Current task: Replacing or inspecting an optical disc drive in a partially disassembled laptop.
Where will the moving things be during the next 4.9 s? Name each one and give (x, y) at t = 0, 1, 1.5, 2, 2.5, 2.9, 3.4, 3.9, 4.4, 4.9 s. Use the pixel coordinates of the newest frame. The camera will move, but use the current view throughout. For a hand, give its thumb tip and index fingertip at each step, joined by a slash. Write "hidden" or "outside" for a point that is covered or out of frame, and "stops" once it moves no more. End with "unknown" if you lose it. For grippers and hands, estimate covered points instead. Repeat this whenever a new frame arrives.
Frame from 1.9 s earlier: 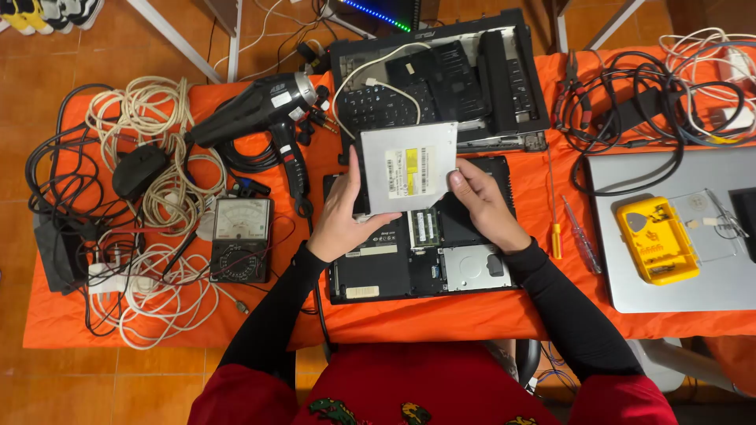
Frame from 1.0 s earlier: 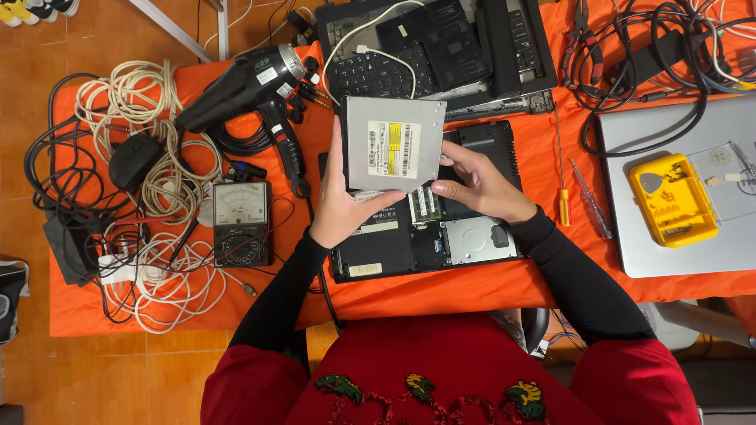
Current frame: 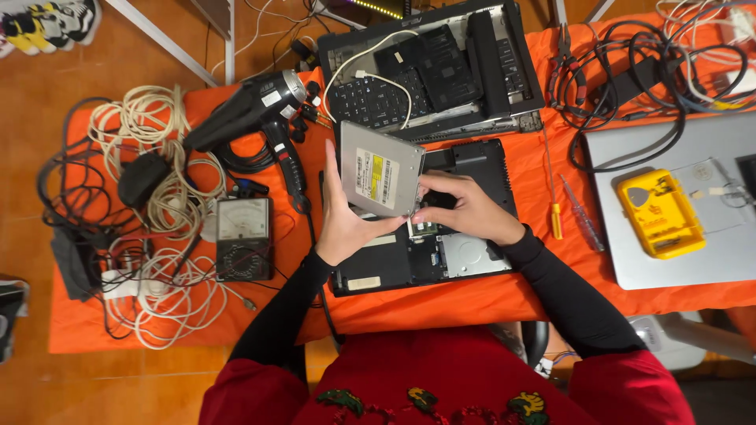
silver optical disc drive: (379, 171) (369, 170) (373, 175) (379, 171) (399, 166) (394, 177) (369, 193) (373, 193) (366, 185) (361, 182)
left hand: (401, 219)/(325, 143) (396, 216)/(330, 143) (398, 221)/(332, 144) (362, 186)/(339, 142) (361, 183)/(350, 145) (402, 243)/(347, 149) (389, 244)/(303, 149) (383, 245)/(319, 153) (366, 229)/(322, 144) (349, 219)/(331, 138)
right hand: (416, 222)/(407, 185) (417, 206)/(411, 194) (415, 212)/(411, 201) (430, 194)/(424, 183) (437, 175)/(424, 167) (441, 174)/(423, 171) (419, 212)/(404, 162) (414, 231)/(406, 163) (414, 226)/(408, 169) (417, 197)/(412, 171)

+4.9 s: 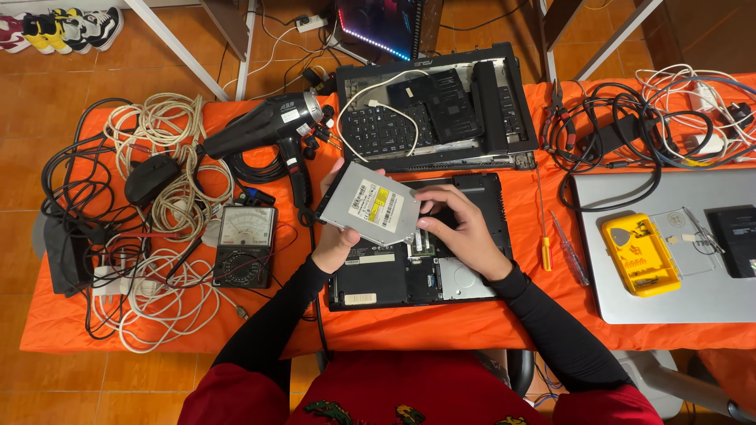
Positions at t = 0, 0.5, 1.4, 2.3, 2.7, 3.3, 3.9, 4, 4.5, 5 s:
silver optical disc drive: (369, 204) (370, 203) (374, 205) (399, 197) (399, 191) (309, 177) (332, 235) (336, 238) (290, 258) (357, 263)
left hand: (354, 237)/(345, 162) (350, 232)/(347, 163) (359, 238)/(349, 165) (399, 245)/(341, 166) (379, 214)/(347, 165) (287, 214)/(268, 182) (313, 266)/(304, 241) (316, 267)/(307, 242) (284, 274)/(266, 261) (334, 273)/(323, 280)
right hand: (419, 225)/(416, 200) (419, 223)/(417, 191) (422, 222)/(419, 188) (440, 204)/(430, 207) (453, 207)/(444, 203) (460, 190)/(465, 172) (444, 194)/(450, 169) (442, 197)/(450, 172) (446, 202)/(450, 176) (373, 301)/(359, 205)

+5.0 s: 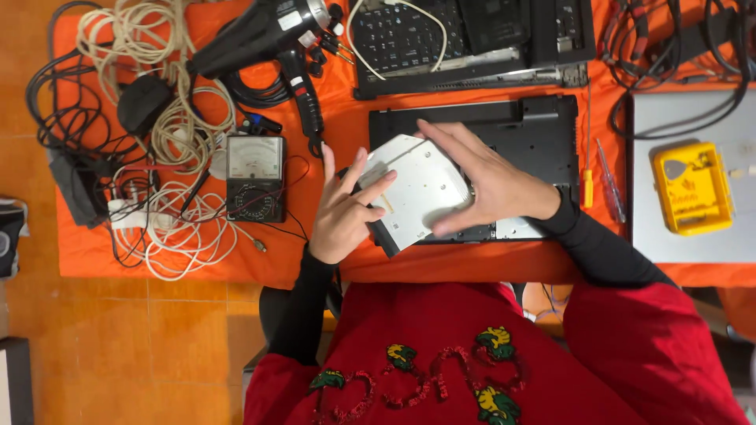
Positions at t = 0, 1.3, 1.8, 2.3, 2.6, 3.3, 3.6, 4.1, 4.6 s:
silver optical disc drive: (413, 192) (331, 173) (331, 174) (330, 177) (330, 173) (335, 180) (336, 182) (346, 183) (357, 187)
left hand: (384, 203)/(374, 210) (295, 188)/(281, 168) (312, 194)/(285, 178) (302, 193)/(286, 169) (306, 194)/(288, 170) (313, 198)/(291, 177) (344, 216)/(297, 183) (395, 233)/(319, 187) (417, 231)/(340, 183)
right hand: (436, 233)/(419, 126) (510, 113)/(532, 78) (530, 89)/(546, 57) (526, 90)/(540, 60) (525, 88)/(539, 58) (523, 88)/(535, 60) (528, 85)/(537, 59) (536, 79)/(546, 51) (551, 76)/(551, 55)

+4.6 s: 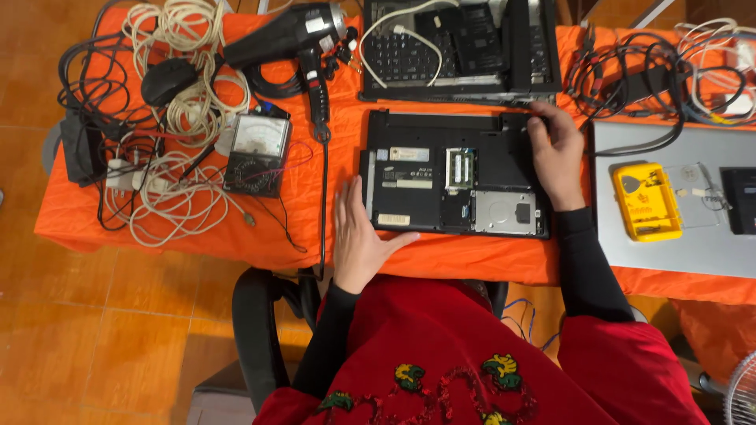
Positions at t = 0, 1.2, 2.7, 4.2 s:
right hand: (535, 119)/(535, 104) (521, 116)/(516, 105) (520, 114)/(514, 104) (505, 112)/(500, 104)

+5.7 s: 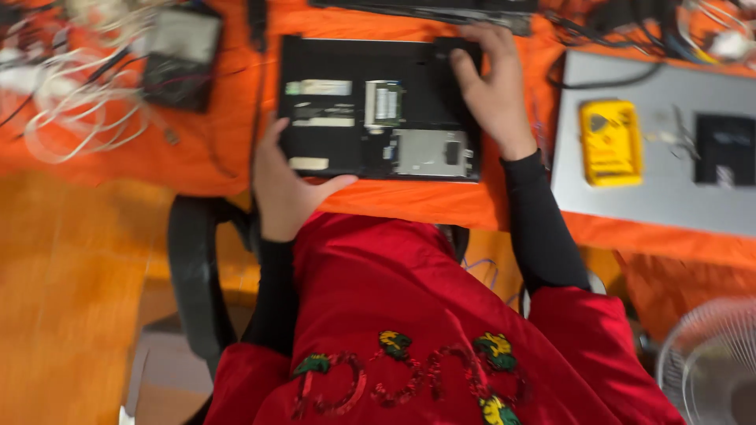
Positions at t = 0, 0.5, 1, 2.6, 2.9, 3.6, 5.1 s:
long screwdriver with yellow and red handle: hidden (539, 95) (525, 96) hidden (704, 91) (739, 55) (690, 72)
left hand: (350, 178)/(280, 122) (328, 160)/(279, 127) (312, 158)/(274, 136) (344, 152)/(291, 124) (332, 155)/(284, 129) (328, 163)/(267, 124) (332, 148)/(278, 117)
right hand: (466, 54)/(465, 36) (550, 128)/(557, 108) (516, 137)/(538, 139) unknown

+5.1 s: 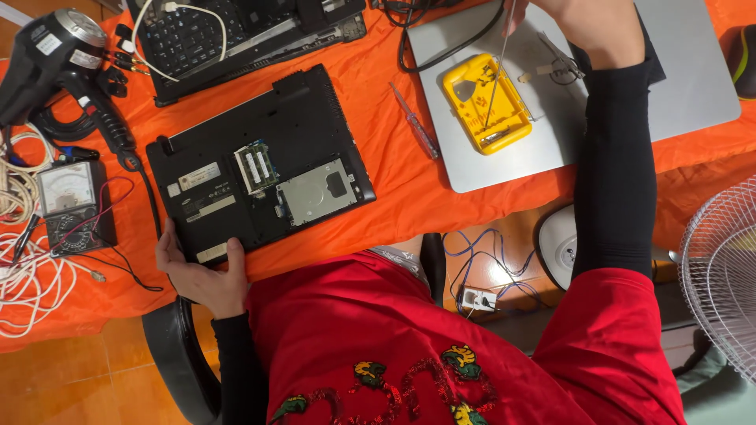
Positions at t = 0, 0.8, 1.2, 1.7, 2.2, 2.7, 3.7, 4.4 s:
long screwdriver with yellow and red handle: (506, 38) (520, 24) outside outside (280, 54) (264, 80) (231, 106) (218, 99)
left hand: (231, 236)/(168, 235) (234, 237)/(166, 231) (242, 235)/(178, 231) (250, 237)/(190, 236) (252, 235)/(195, 233) (253, 229)/(190, 227) (257, 233)/(194, 233) (263, 237)/(179, 236)
right hand: outside/(520, 16) outside outside outside (280, 5)/outside (261, 47)/(274, 1) (218, 81)/(209, 20) (200, 66)/outside

